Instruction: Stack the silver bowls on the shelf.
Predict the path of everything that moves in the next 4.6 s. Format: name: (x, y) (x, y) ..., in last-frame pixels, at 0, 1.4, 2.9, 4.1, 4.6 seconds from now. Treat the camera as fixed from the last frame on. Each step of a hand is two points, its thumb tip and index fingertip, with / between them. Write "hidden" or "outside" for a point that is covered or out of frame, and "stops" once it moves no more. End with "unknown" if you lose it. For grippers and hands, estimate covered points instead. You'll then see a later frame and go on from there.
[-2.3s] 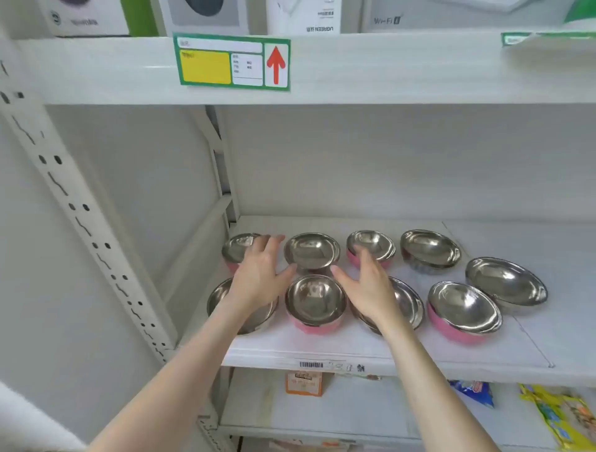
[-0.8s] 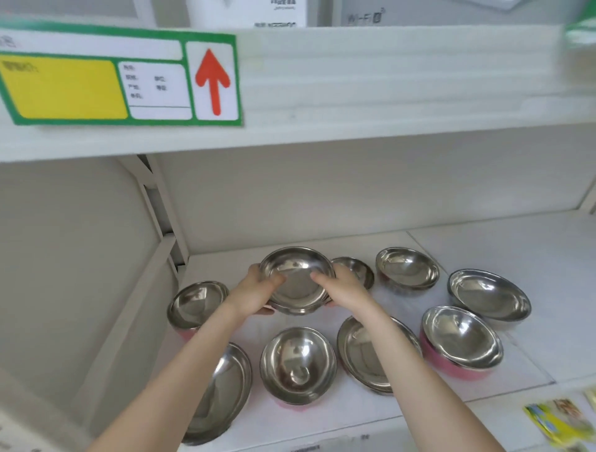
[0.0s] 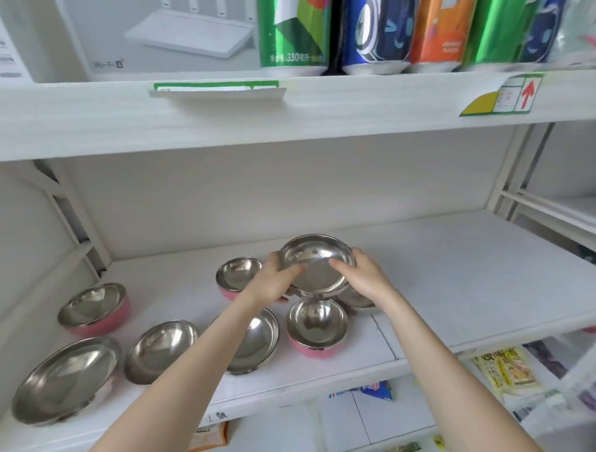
silver steel bowl: (317, 266) (367, 279) (363, 285) stops
silver steel bowl: (68, 382) (68, 382) (68, 382) (51, 365) (84, 343)
left hand: (305, 262)/(290, 258) (349, 273)/(322, 268) (102, 340)/(87, 314) (32, 372)/(39, 366) (59, 348)/(72, 341)
right hand: (330, 258)/(337, 257) (378, 268)/(386, 262) (170, 316)/(202, 280) (80, 338)/(102, 339) (118, 325)/(126, 311)

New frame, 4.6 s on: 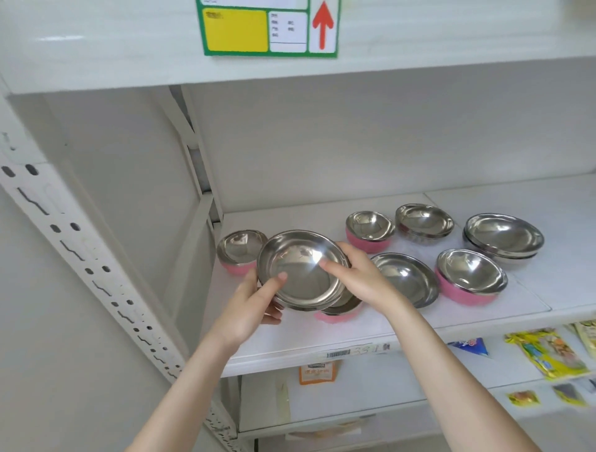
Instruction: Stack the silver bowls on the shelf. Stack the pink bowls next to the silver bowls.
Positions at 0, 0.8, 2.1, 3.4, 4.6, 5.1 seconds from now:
silver steel bowl: (303, 270) (501, 259) (498, 229) (519, 237) stops
silver steel bowl: (402, 281) (402, 281) (402, 281) (402, 281) (398, 280) (394, 257)
left hand: (285, 273)/(283, 270) (498, 256)/(474, 258) (498, 220)/(466, 235) (539, 298)/(502, 265) (377, 270)/(355, 273) (380, 245)/(362, 253)
right hand: (320, 258)/(319, 247) (517, 242)/(499, 229) (516, 220)/(511, 226) (592, 276)/(580, 238) (418, 284)/(423, 283) (415, 257)/(412, 255)

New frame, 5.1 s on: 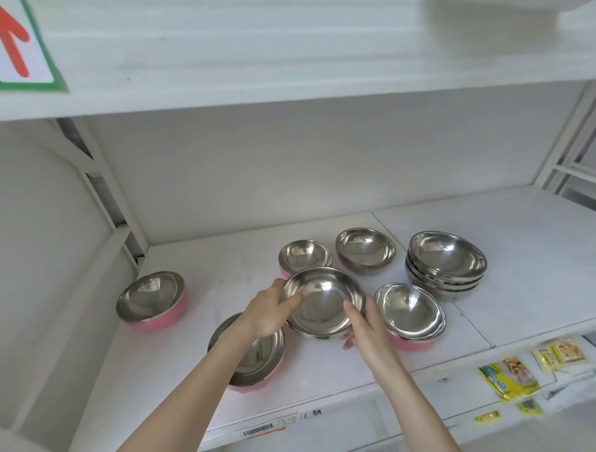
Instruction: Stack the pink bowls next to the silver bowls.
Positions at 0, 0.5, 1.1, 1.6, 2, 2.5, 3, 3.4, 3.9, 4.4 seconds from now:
silver steel bowl: (322, 302) (357, 287) (449, 271) (473, 237) (458, 245) (454, 248) (454, 260) stops
left hand: (306, 289)/(291, 295) (340, 276)/(317, 273) (430, 258)/(395, 266) (465, 227)/(421, 239) (449, 238)/(405, 246) (446, 247)/(402, 241) (429, 236)/(386, 212) (385, 222)/(350, 197) (363, 247)/(336, 253) (360, 242)/(345, 257)
right hand: (344, 303)/(342, 298) (384, 280)/(377, 279) (476, 254)/(457, 257) (498, 221)/(482, 227) (472, 226)/(478, 246) (471, 235)/(466, 239) (465, 229)/(463, 194) (411, 212)/(412, 183) (371, 231)/(367, 217) (368, 241)/(381, 239)

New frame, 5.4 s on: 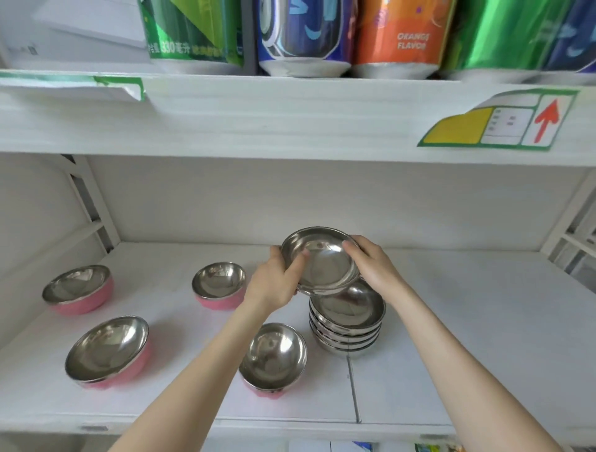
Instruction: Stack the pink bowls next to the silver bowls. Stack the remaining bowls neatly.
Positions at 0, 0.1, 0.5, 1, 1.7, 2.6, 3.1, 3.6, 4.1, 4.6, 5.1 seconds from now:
silver steel bowl: (321, 260) (330, 266) (348, 289) (346, 294) (351, 294) stops
pink steel-lined bowl: (78, 289) (78, 289) (78, 289) (78, 289) (78, 289) (78, 289) (78, 289) (80, 287) (70, 272) (125, 286) (230, 321)
left hand: (308, 248)/(290, 260) (320, 255)/(298, 266) (338, 274)/(310, 285) (337, 285)/(302, 294) (279, 322)/(249, 291) (62, 317)/(55, 289) (39, 297)/(41, 277) (68, 279)/(68, 286) (56, 264)/(66, 267) (105, 277)/(111, 283) (209, 315)/(213, 309)
right hand: (344, 240)/(338, 243) (355, 249)/(348, 250) (376, 270)/(367, 280) (372, 278)/(363, 287) (329, 315)/(353, 279) (124, 313)/(171, 274) (71, 287)/(113, 263) (90, 280)/(107, 284) (85, 261)/(100, 267) (142, 276)/(170, 273) (251, 311)/(268, 312)

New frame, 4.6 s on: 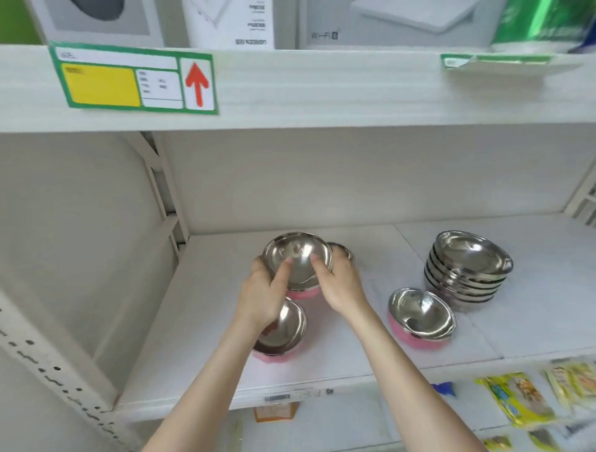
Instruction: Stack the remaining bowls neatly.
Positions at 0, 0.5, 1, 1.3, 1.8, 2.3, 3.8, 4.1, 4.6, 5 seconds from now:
pink steel-lined bowl: (297, 264) (410, 283) (431, 303) (425, 307) (430, 316) stops
pink steel-lined bowl: (278, 329) (278, 329) (278, 329) (278, 329) (278, 329) (278, 329) (278, 335) (304, 332) (401, 302) (430, 288)
left hand: (286, 256)/(273, 264) (408, 277)/(380, 276) (436, 294)/(398, 306) (430, 304)/(396, 308) (438, 334)/(385, 302) (346, 391)/(303, 346) (268, 330)/(261, 315) (294, 331)/(287, 314) (399, 299)/(377, 285) (434, 282)/(406, 271)
right hand: (314, 253)/(322, 250) (426, 272)/(425, 274) (446, 296)/(446, 293) (441, 302)/(441, 297) (452, 321)/(456, 290) (428, 370)/(435, 314) (291, 322)/(290, 310) (319, 319)/(316, 308) (417, 286)/(410, 273) (450, 272)/(441, 262)

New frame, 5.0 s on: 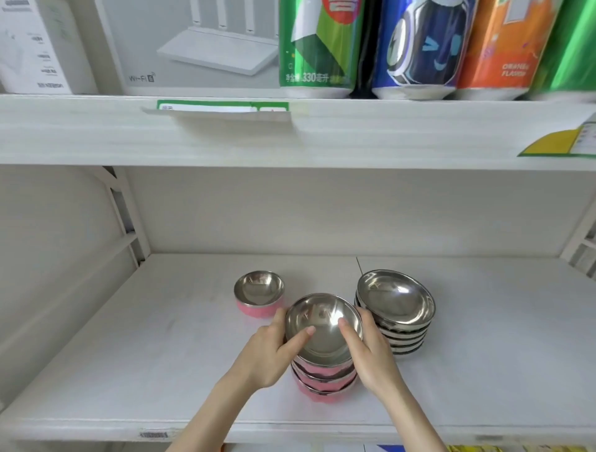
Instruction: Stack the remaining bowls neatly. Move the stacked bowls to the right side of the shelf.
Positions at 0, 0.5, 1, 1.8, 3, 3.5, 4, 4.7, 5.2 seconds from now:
pink steel-lined bowl: (323, 333) (328, 342) (328, 341) (329, 351) stops
pink steel-lined bowl: (259, 293) (259, 293) (259, 293) (259, 293) (257, 293) (232, 295) (242, 308) (327, 326) (328, 332)
left hand: (312, 326)/(303, 311) (319, 334)/(303, 320) (303, 345)/(282, 318) (224, 305)/(215, 281) (247, 289)/(250, 285) (221, 297)/(224, 285) (230, 312)/(228, 300) (318, 332)/(302, 306) (321, 335)/(303, 316)
right hand: (340, 316)/(340, 305) (345, 328)/(342, 325) (342, 340)/(356, 314) (262, 297)/(301, 265) (266, 291)/(276, 288) (243, 292)/(252, 289) (256, 297)/(269, 292) (342, 318)/(354, 306) (345, 324)/(350, 322)

